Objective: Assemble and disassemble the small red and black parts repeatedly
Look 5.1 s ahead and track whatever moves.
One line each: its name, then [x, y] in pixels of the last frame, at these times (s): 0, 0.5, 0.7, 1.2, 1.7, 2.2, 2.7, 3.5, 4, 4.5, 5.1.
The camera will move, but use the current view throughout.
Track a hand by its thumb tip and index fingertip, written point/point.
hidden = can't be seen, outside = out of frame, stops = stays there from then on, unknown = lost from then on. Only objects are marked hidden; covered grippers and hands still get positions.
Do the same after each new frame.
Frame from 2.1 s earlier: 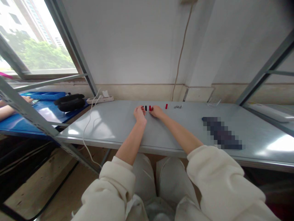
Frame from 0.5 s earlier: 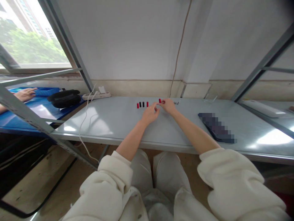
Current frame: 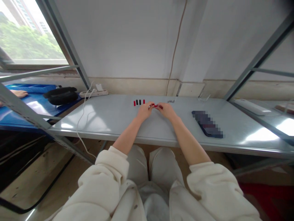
small red cylindrical part: [155, 106] [156, 103] [155, 104] [155, 106] [153, 103] [149, 103] stops
left hand: [153, 106]/[155, 105] [153, 103]/[153, 102] [153, 104]/[154, 103] [155, 107]/[155, 105] [146, 98]/[146, 99] [137, 99]/[139, 100] [140, 99]/[142, 101] [151, 106]/[151, 109] [152, 107]/[151, 109] [151, 107]/[150, 109] [148, 103]/[148, 105]
right hand: [156, 107]/[156, 108] [159, 106]/[158, 107] [159, 106]/[158, 106] [157, 108]/[156, 104] [153, 105]/[153, 104] [148, 106]/[149, 106] [147, 107]/[149, 105] [160, 107]/[160, 108] stops

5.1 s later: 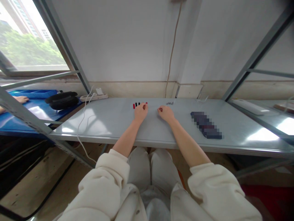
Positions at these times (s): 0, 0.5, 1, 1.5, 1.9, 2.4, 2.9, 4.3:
small red cylindrical part: [147, 104] [147, 104] [151, 105] [155, 106] [156, 108] [152, 106] [151, 108] [161, 103]
left hand: [147, 105]/[147, 107] [145, 105]/[145, 101] [148, 108]/[147, 101] [154, 107]/[154, 106] [155, 106]/[153, 110] [150, 103]/[149, 106] [152, 104]/[151, 107] [152, 111]/[152, 114]
right hand: [159, 109]/[158, 111] [158, 110]/[158, 111] [158, 110]/[157, 112] [159, 102]/[158, 111] [157, 102]/[159, 112] [160, 100]/[160, 108] [151, 109]/[153, 111] [160, 106]/[161, 107]

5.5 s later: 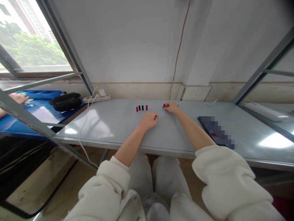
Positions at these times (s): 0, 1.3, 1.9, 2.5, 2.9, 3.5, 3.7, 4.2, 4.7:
small red cylindrical part: [147, 107] [150, 111] [158, 112] [160, 110] [159, 110] [157, 109] [158, 110] [157, 110] [154, 109]
left hand: [157, 117]/[156, 118] [149, 110]/[150, 109] [157, 110]/[156, 109] [158, 110]/[158, 109] [157, 110]/[157, 109] [155, 108]/[155, 109] [155, 109]/[155, 109] [155, 108]/[155, 109] [152, 106]/[153, 108]
right hand: [164, 109]/[165, 109] [163, 105]/[164, 108] [163, 107]/[162, 114] [164, 106]/[163, 114] [163, 107]/[163, 111] [162, 110]/[162, 109] [162, 109]/[161, 111] [162, 108]/[162, 113] [164, 107]/[164, 110]

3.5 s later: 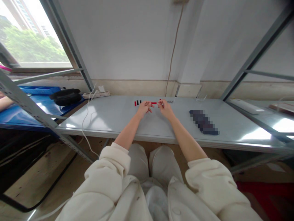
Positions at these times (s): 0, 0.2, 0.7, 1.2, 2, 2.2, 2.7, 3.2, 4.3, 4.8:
small red cylindrical part: [154, 103] [154, 104] [154, 104] [151, 103] [154, 107] [158, 106] [161, 103] stops
left hand: [152, 103]/[152, 104] [152, 103]/[152, 104] [152, 102]/[152, 104] [149, 101]/[150, 103] [154, 104]/[154, 105] [152, 107]/[152, 108] [153, 110]/[152, 112] [152, 109]/[152, 112] [153, 110]/[153, 112] [144, 107]/[141, 99]
right hand: [158, 104]/[158, 103] [158, 103]/[157, 105] [158, 102]/[158, 107] [160, 101]/[160, 105] [152, 110]/[154, 111] [157, 108]/[158, 109] [161, 107]/[162, 108] [160, 105]/[160, 105] [163, 106]/[163, 106] [163, 106]/[163, 106]

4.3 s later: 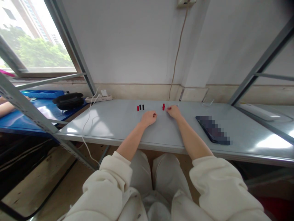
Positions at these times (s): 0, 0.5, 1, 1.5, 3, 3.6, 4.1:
small black cylindrical part: [143, 107] [143, 107] hidden hidden [160, 107] [158, 107] [156, 107]
left hand: [156, 115]/[156, 117] [147, 112]/[144, 103] [145, 110]/[144, 106] [148, 113]/[147, 112] [157, 108]/[158, 108] [155, 103]/[156, 111] [155, 102]/[154, 108]
right hand: [167, 110]/[167, 110] [167, 110]/[167, 111] [167, 111]/[169, 112] [160, 115]/[162, 117] [165, 103]/[165, 111] [162, 104]/[163, 112] [158, 111]/[157, 110]

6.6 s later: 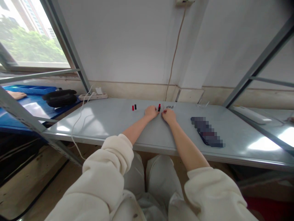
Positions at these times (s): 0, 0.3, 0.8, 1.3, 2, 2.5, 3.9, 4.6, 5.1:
small black cylindrical part: [136, 107] [136, 107] [136, 107] [144, 108] [150, 107] [150, 107] [148, 109] [148, 106] [154, 110]
left hand: [159, 112]/[157, 110] [148, 112]/[145, 105] [141, 112]/[136, 102] [146, 109]/[146, 107] [152, 109]/[149, 106] [150, 107]/[148, 105] [147, 104]/[145, 113] [150, 107]/[150, 106] [155, 112]/[154, 112]
right hand: [163, 113]/[163, 113] [163, 114]/[165, 113] [160, 114]/[161, 114] [157, 113]/[158, 114] [153, 109]/[155, 112] [152, 109]/[155, 112] [153, 113]/[153, 112] [152, 112]/[150, 109] [166, 116]/[166, 115]

